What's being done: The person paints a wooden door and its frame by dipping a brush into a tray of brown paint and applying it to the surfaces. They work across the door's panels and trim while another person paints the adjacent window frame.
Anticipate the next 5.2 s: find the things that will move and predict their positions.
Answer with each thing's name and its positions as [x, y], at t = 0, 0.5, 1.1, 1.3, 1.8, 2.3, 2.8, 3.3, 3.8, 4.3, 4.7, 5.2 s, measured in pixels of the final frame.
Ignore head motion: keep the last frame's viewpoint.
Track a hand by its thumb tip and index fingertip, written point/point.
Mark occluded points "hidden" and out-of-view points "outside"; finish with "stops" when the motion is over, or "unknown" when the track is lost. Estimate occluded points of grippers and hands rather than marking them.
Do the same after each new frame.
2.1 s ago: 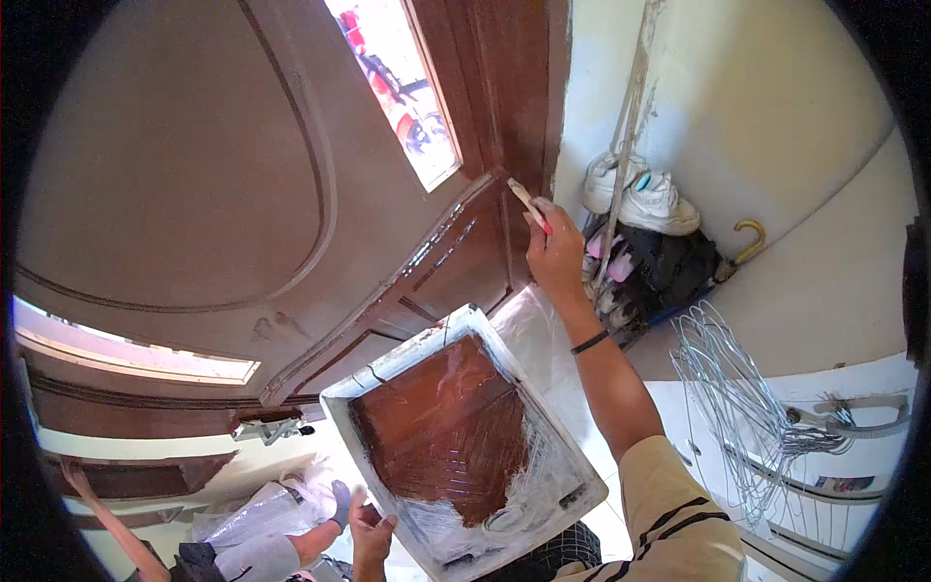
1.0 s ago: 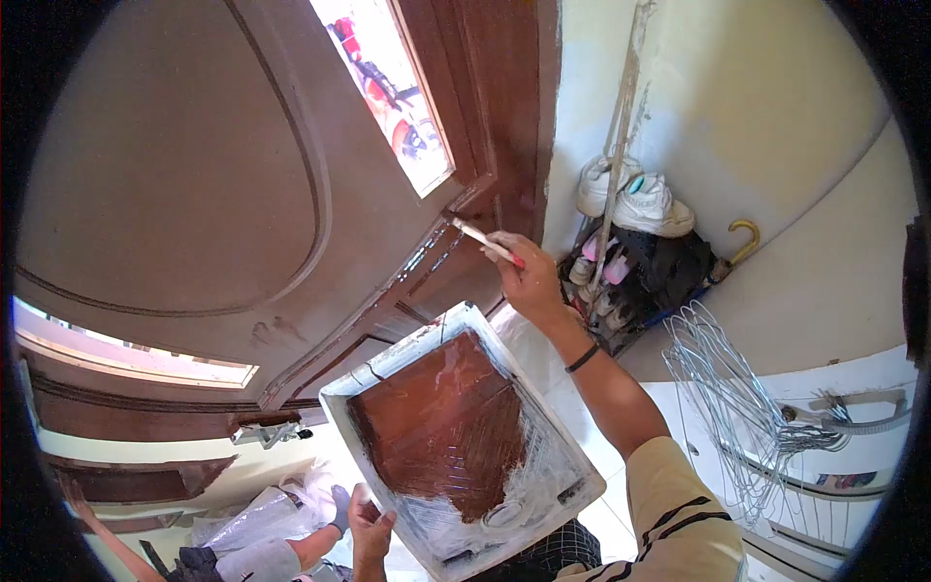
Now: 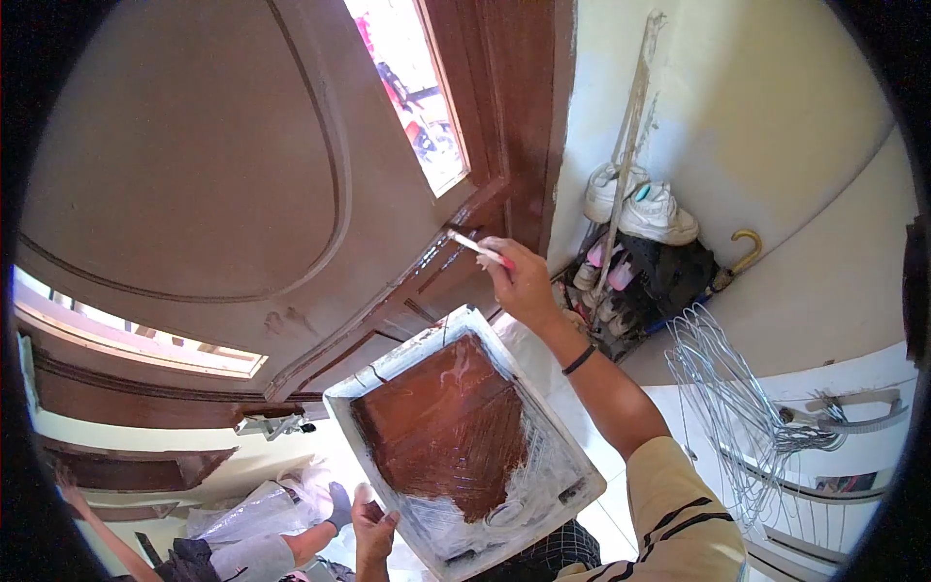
paintbrush with red-tipped handle: [474, 246] [492, 232] [495, 251] [517, 217] [522, 229] [494, 250] [527, 195] [559, 136] [523, 229] [511, 234] [496, 411] [473, 433]
left hand: [399, 513]/[377, 487] [397, 514]/[377, 488] [399, 513]/[378, 481] [398, 514]/[376, 482] [398, 516]/[373, 480] [399, 513]/[375, 478] [404, 515]/[381, 482] [405, 517]/[380, 484] [402, 521]/[378, 488] [396, 523]/[374, 494] [403, 498]/[386, 479] [411, 501]/[397, 486]
right hand: [489, 258]/[488, 241] [505, 245]/[508, 228] [509, 263]/[502, 248] [531, 234]/[525, 221] [535, 249]/[533, 236] [508, 262]/[504, 252] [546, 222]/[540, 205] [578, 165]/[572, 144] [529, 252]/[533, 235] [520, 250]/[522, 237] [512, 419]/[512, 406] [483, 442]/[488, 427]

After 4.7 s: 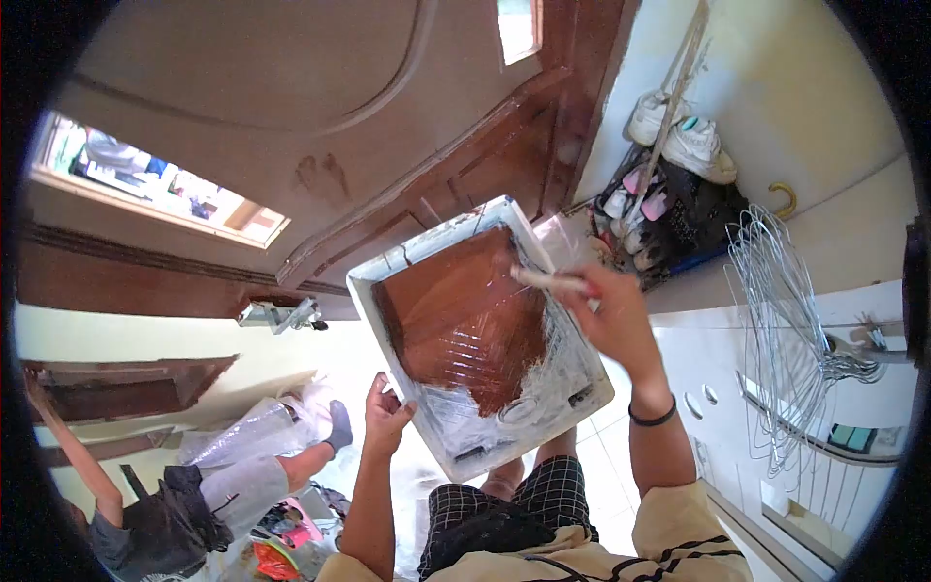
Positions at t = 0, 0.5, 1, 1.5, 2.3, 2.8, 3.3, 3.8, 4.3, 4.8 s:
white rectangular paint tray: [480, 338] [481, 338] [504, 316] [504, 309] [495, 339] stops
paintbrush with red-tipped handle: [548, 281] [515, 312] [579, 272] [575, 182] [537, 131] [490, 171] [544, 121] [604, 93] [565, 125] [421, 220]
left hand: [417, 400]/[400, 375] [426, 402]/[412, 384] [440, 373]/[427, 350] [440, 365]/[428, 340] [433, 393]/[422, 370] [431, 396]/[419, 374] [429, 395]/[417, 374] [431, 395]/[418, 374] [430, 395]/[418, 372] [439, 388]/[428, 369]
right hand: [567, 291]/[567, 276] [527, 322]/[533, 306] [609, 271]/[600, 277] [600, 192]/[592, 184] [544, 144]/[547, 134] [502, 183]/[502, 167] [550, 135]/[552, 124] [603, 102]/[611, 96] [563, 137]/[569, 125] [432, 230]/[433, 218]

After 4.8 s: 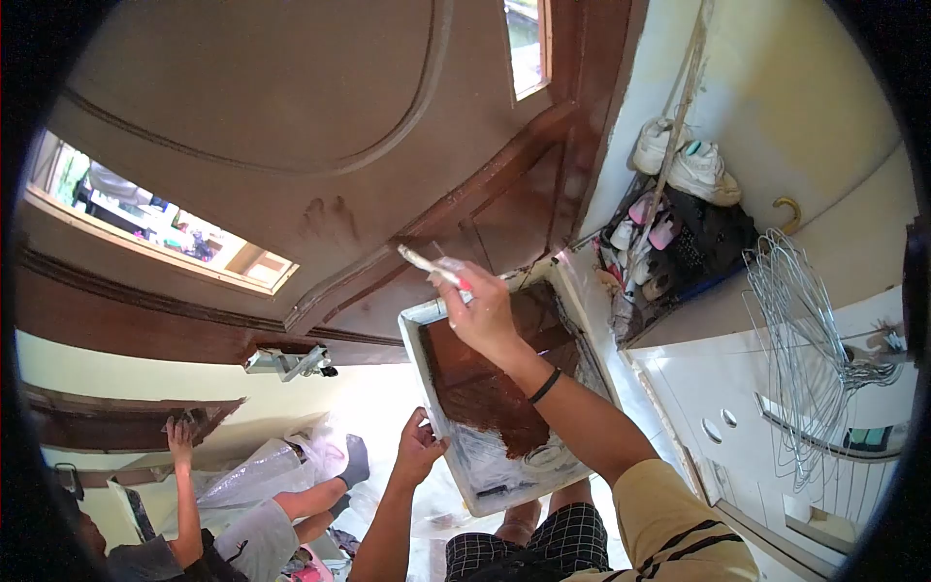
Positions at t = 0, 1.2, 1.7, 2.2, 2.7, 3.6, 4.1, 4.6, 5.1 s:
white rectangular paint tray: [509, 384] [504, 386] [525, 371] [542, 348] [563, 342] [578, 340] [571, 345] [575, 364] [581, 367]
paintbrush with red-tipped handle: [431, 268] [537, 175] [541, 170] [576, 138] [608, 142] [632, 40] [598, 136] hidden [609, 90]
left hand: [451, 439]/[438, 420] [442, 445]/[431, 423] [468, 428]/[456, 405] [500, 397]/[486, 374] [518, 391]/[504, 370] [524, 397]/[510, 376] [517, 406]/[504, 384] [511, 425]/[499, 402] [511, 425]/[499, 400]
right hand: [443, 277]/[443, 265] [538, 197]/[543, 181] [554, 186]/[553, 172] [598, 161]/[579, 152] [619, 164]/[617, 152] [645, 72]/[644, 49] [607, 156]/[603, 136] unknown

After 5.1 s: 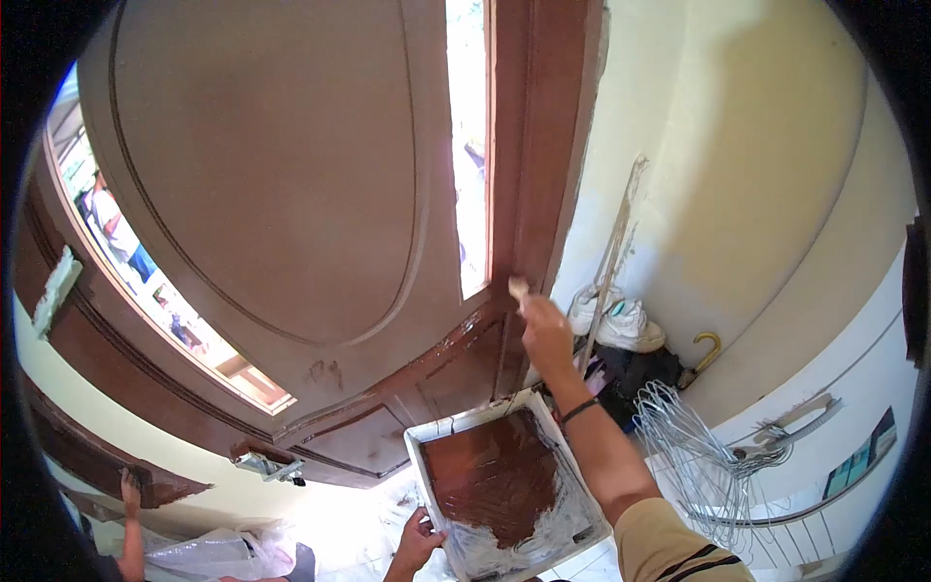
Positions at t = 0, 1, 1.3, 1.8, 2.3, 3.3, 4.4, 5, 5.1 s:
white rectangular paint tray: [503, 492] [511, 480] [511, 476] [509, 462] [501, 472] [506, 464] [428, 532] [412, 547] [421, 530]
paintbrush with red-tipped handle: [522, 295] [547, 238] [547, 136] hidden [545, 23] hidden outside [597, 101] [576, 106]
left hand: [447, 532]/[438, 514] [436, 536]/[431, 505] [437, 532]/[434, 509] [443, 529]/[436, 506] [433, 536]/[426, 515] [439, 536]/[426, 502] [356, 566]/[345, 551] outside/[326, 576] outside/[333, 569]
right hand: [533, 313]/[525, 298] [572, 244]/[559, 234] [570, 144]/[560, 125] unknown

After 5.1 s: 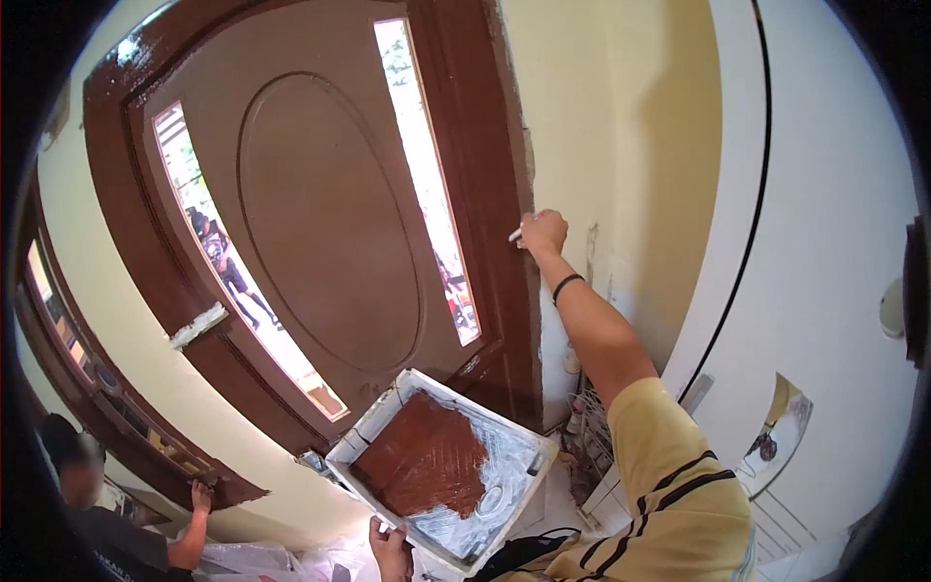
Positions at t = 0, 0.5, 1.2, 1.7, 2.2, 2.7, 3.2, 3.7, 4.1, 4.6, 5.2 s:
white rectangular paint tray: [439, 473] [441, 475] [450, 472] [456, 473] [465, 471] [456, 473] [448, 479] [438, 486] stops
paintbrush with red-tipped handle: [518, 233] [544, 67] [559, 109] [551, 240] [561, 216] [535, 359] [477, 459] [414, 484] [468, 443] [438, 449] [462, 446]
left hand: [398, 527]/[382, 510] [412, 537]/[385, 527] [425, 532]/[397, 524] [431, 534]/[404, 526] [437, 531]/[416, 520] [424, 526]/[407, 515] stops
right hand: [528, 217]/[530, 227] [561, 66]/[559, 68] [576, 108]/[574, 113] [569, 232]/[567, 241] [579, 208]/[577, 216] [549, 351]/[544, 347] [490, 459]/[485, 449] [424, 471]/[425, 472] [477, 435]/[479, 437] [447, 455]/[447, 446] [480, 436]/[475, 438]

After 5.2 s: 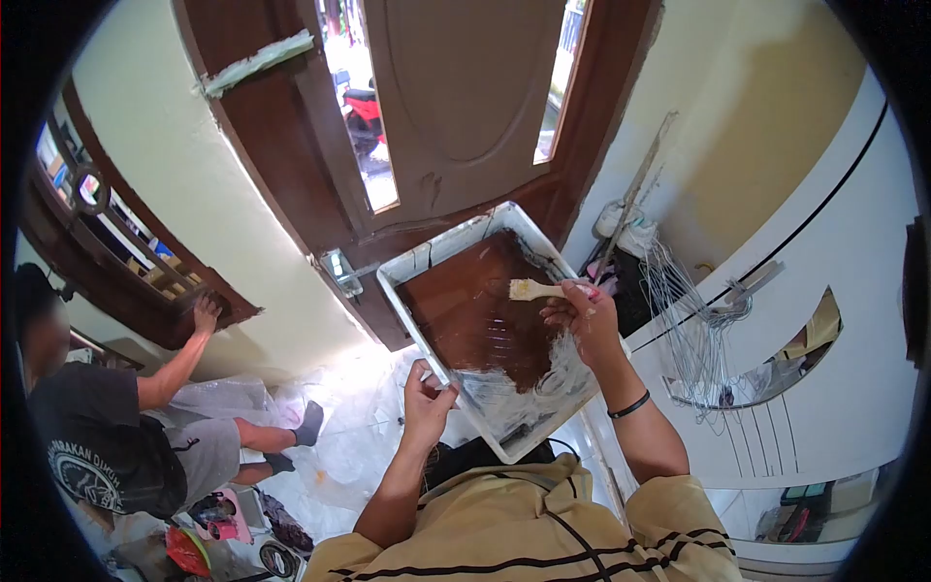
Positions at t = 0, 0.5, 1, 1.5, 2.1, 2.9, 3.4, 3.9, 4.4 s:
white rectangular paint tray: [500, 326] [497, 323] [486, 324] [484, 327] [458, 351] [461, 363] stops
paintbrush with red-tipped handle: [541, 291] [540, 295] [528, 297] [518, 302] [465, 239] [457, 235] [492, 227] [397, 245] [433, 238]
left hand: [457, 384]/[443, 369] [452, 375]/[441, 360] [451, 371]/[441, 357] [450, 372]/[439, 357] [422, 378]/[417, 364] [419, 387]/[416, 372] stops
right hand: [568, 283]/[558, 286] [565, 293]/[557, 294] [554, 294]/[546, 295] [540, 299]/[534, 300] [469, 248]/[473, 243] [457, 248]/[463, 239] [495, 235]/[499, 230] [401, 255]/[405, 249] [434, 248]/[440, 240]

